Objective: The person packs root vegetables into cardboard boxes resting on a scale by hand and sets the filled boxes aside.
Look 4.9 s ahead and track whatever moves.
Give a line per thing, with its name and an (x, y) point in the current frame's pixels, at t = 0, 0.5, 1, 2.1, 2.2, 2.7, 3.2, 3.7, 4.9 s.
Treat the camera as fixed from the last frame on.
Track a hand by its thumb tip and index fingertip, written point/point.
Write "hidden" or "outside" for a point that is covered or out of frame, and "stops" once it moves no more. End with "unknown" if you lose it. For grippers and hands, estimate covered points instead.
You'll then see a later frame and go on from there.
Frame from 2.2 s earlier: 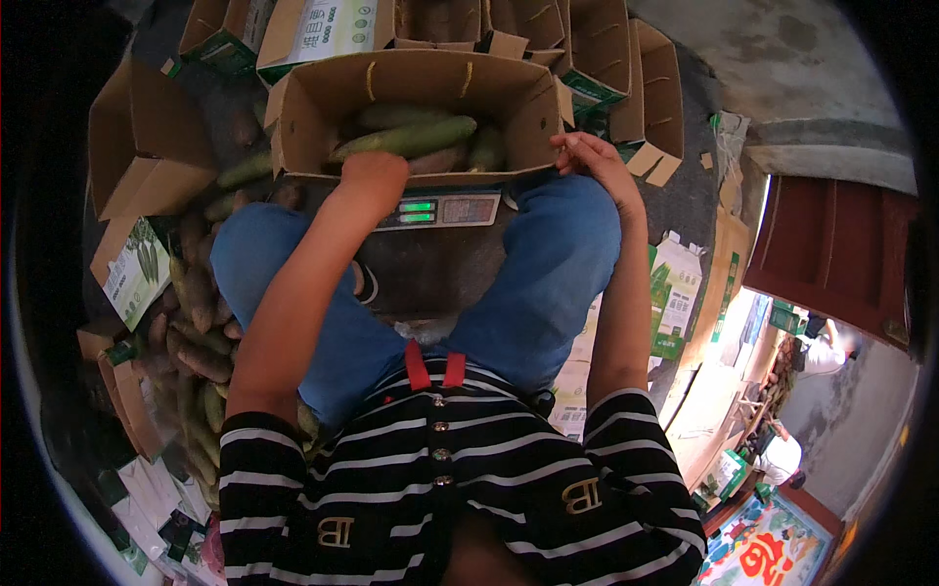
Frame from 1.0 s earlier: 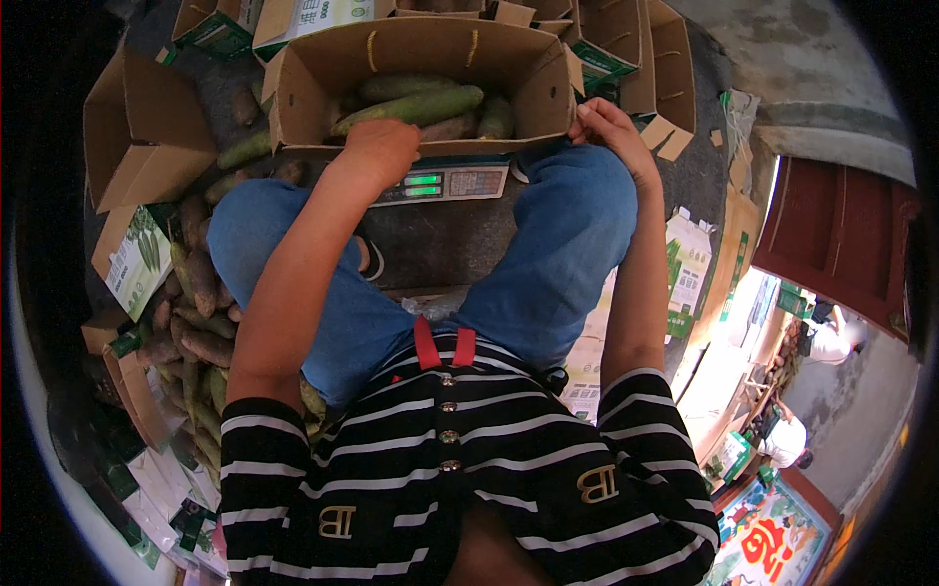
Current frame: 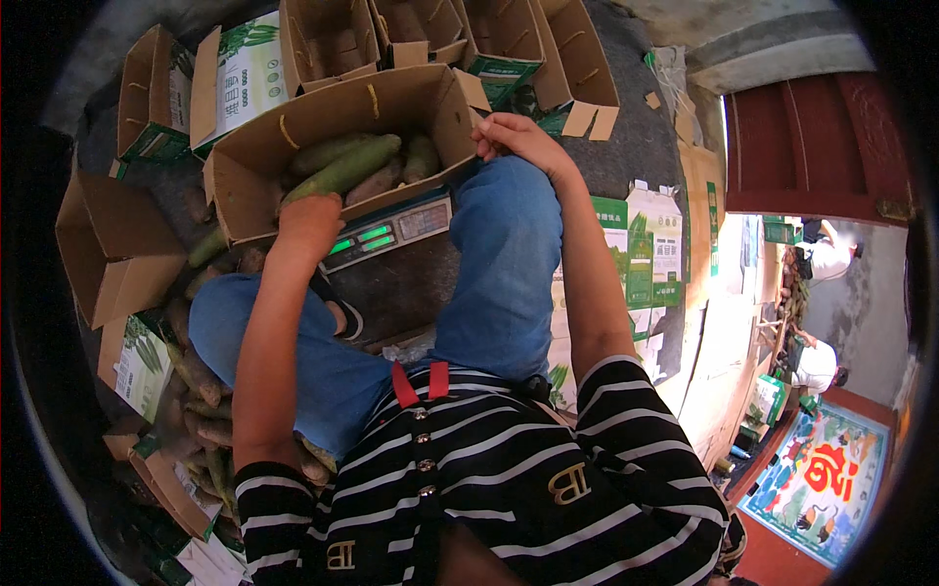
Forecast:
cardboard box of radishes: (343, 155) (343, 155) (343, 155) (343, 155) (343, 155) (343, 155) (343, 155) (346, 150) (482, 148)
left hand: (339, 228)/(328, 214) (341, 228)/(332, 217) (338, 226)/(329, 215) (336, 221)/(336, 218) (340, 224)/(335, 214) (343, 226)/(337, 213) (342, 208)/(344, 204) (346, 207)/(348, 202) (449, 198)/(447, 196)
right hand: (483, 126)/(476, 139) (483, 128)/(478, 141) (480, 123)/(475, 138) (487, 127)/(480, 139) (488, 127)/(479, 139) (488, 125)/(481, 137) (499, 132)/(499, 148) (489, 146)/(493, 159) (538, 136)/(544, 126)

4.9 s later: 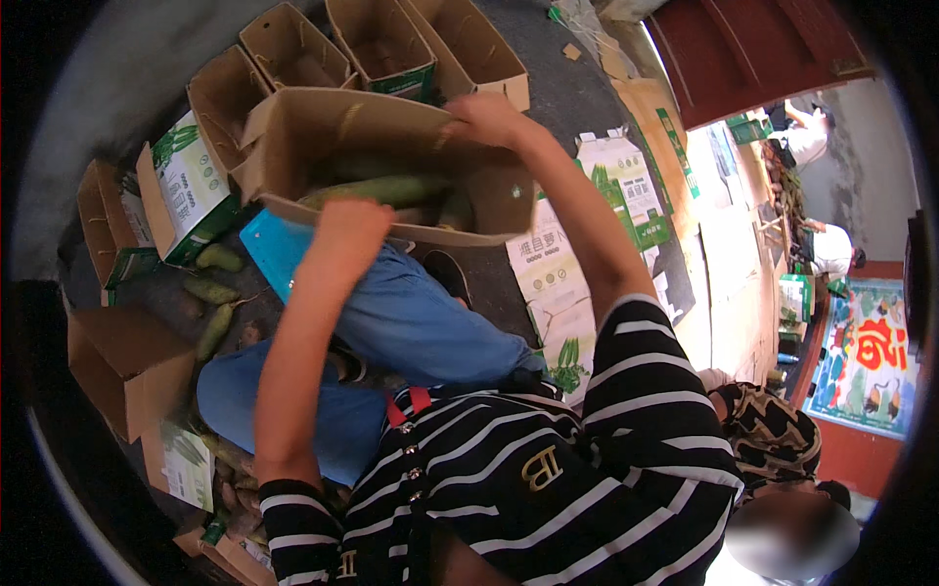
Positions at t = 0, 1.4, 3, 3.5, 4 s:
cardboard box of radishes: (393, 168) (623, 291) stops
open cardboard box with yellow handles: (472, 51) (472, 51) (521, 153) (326, 152) (278, 216)
left hand: (376, 227)/(376, 225) (282, 254)/(275, 235) (282, 251)/(272, 237) (206, 222)/(192, 220) (267, 232)/(249, 219)
right hand: (444, 135)/(449, 122) (529, 142)/(529, 132) (552, 214)/(555, 200) (398, 174)/(385, 163) (343, 223)/(331, 206)

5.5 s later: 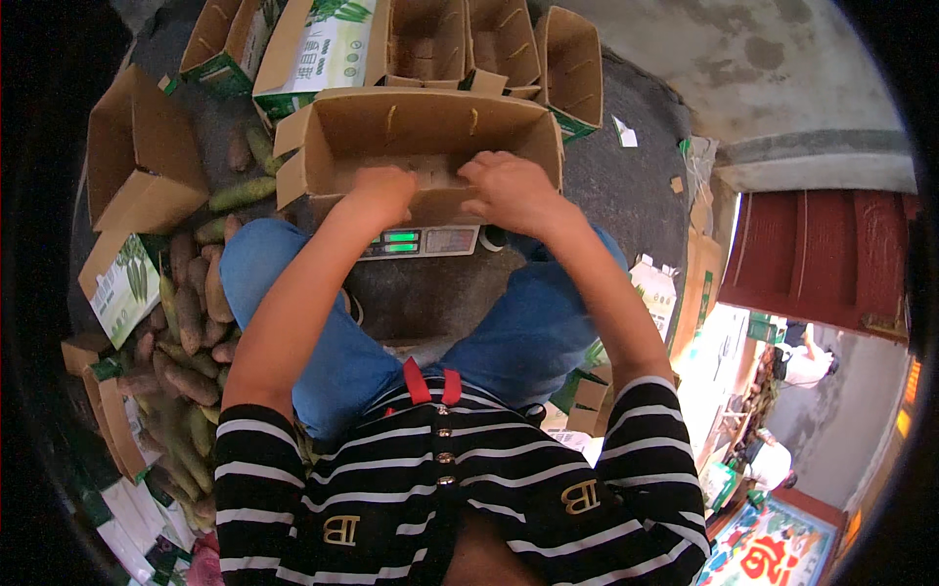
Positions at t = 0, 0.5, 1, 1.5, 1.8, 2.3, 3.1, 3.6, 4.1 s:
long brown radish: (217, 286) (217, 286) (217, 286) (217, 286) (217, 286) (203, 243) (277, 137) hidden hidden
left hand: (402, 216)/(404, 189) (394, 215)/(390, 202) (293, 154)/(278, 108) (213, 287)/(185, 282) (253, 295)/(229, 296) (262, 273)/(230, 278) (284, 181)/(243, 142) (418, 138)/(391, 114) (300, 235)/(285, 221)
right hand: (471, 202)/(474, 177) (449, 211)/(451, 199) (450, 214)/(449, 192) (447, 209)/(450, 192) (450, 206)/(449, 192) (451, 210)/(447, 197) (451, 205)/(447, 193) (452, 201)/(445, 188) (459, 201)/(447, 187)

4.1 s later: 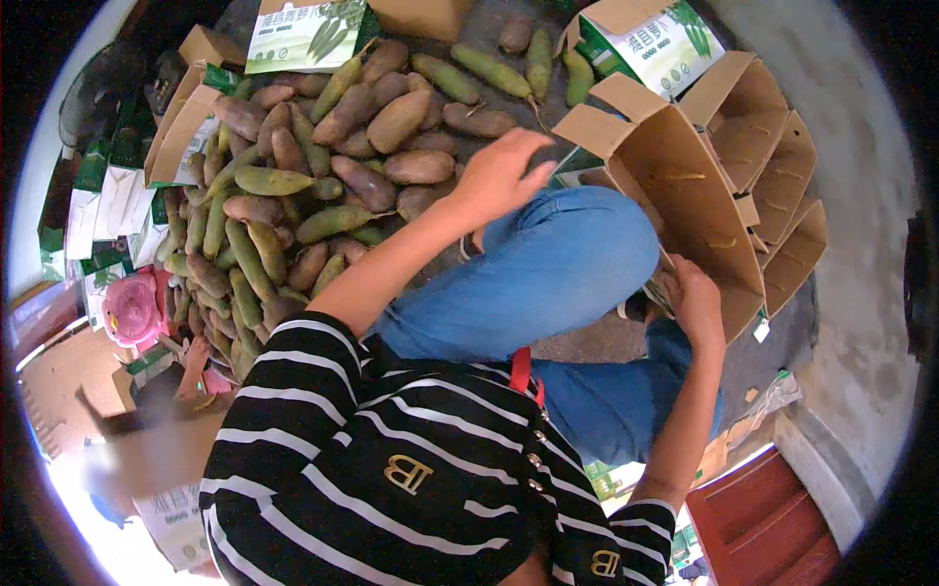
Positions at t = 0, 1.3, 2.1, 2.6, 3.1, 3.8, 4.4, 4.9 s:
open cardboard box with yellow handles: hidden hidden hidden hidden hidden hidden (627, 453) (662, 428)
short green radish: (273, 180) (317, 141) (669, 222) stops
long green radish: hidden (302, 254) (302, 254) (312, 243) (447, 84) (638, 197) stops
left hand: (546, 171)/(543, 145) (305, 137)/(300, 123) (310, 196)/(293, 190) (325, 251)/(312, 227) (453, 106)/(438, 79) (535, 174)/(538, 142) (528, 168)/(537, 131) (580, 202)/(599, 163)
right hand: (667, 278)/(668, 258) (664, 276)/(669, 259) (670, 276)/(675, 253) (671, 275)/(678, 254) (661, 276)/(664, 259) (651, 273)/(659, 264) (676, 425)/(676, 429) (615, 448)/(624, 449)

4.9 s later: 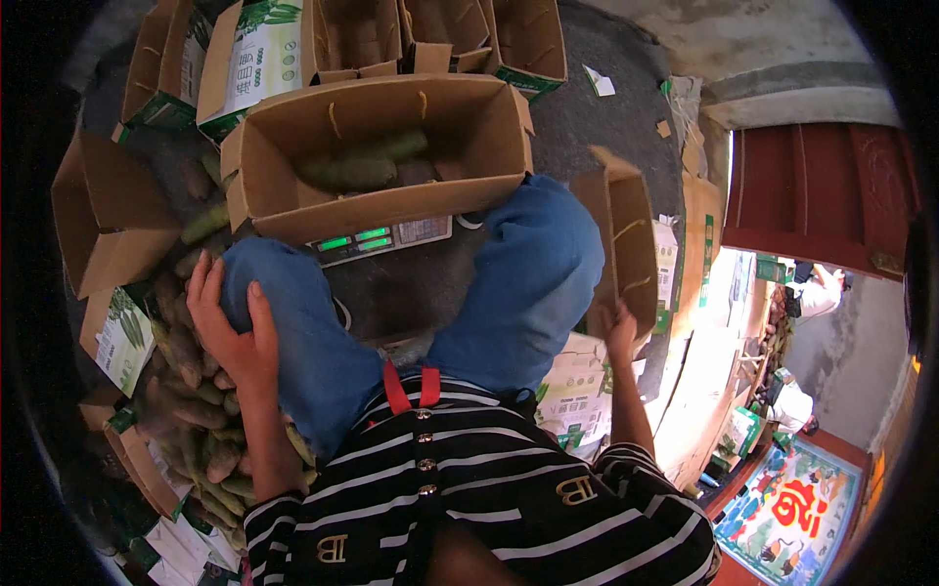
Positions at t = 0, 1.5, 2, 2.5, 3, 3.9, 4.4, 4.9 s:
open cardboard box with yellow handles: (619, 249) (558, 92) stops
dirt-streaked green radish: hidden hidden hidden hidden (283, 437) (354, 157) stops
left hand: (247, 284)/(218, 258) (264, 351)/(244, 340) (304, 424)/(283, 422) (315, 430)/(294, 424) (279, 427)/(259, 427) (252, 311)/(228, 303) (232, 443)/(222, 459) (226, 441)/(245, 462)
right hand: (602, 308)/(612, 299) (760, 126)/(705, 9) (743, 273)/(688, 44) (396, 174)/(386, 149) (407, 199)/(392, 168) (412, 189)/(401, 173) (415, 185)/(407, 167) (417, 183)/(409, 165)

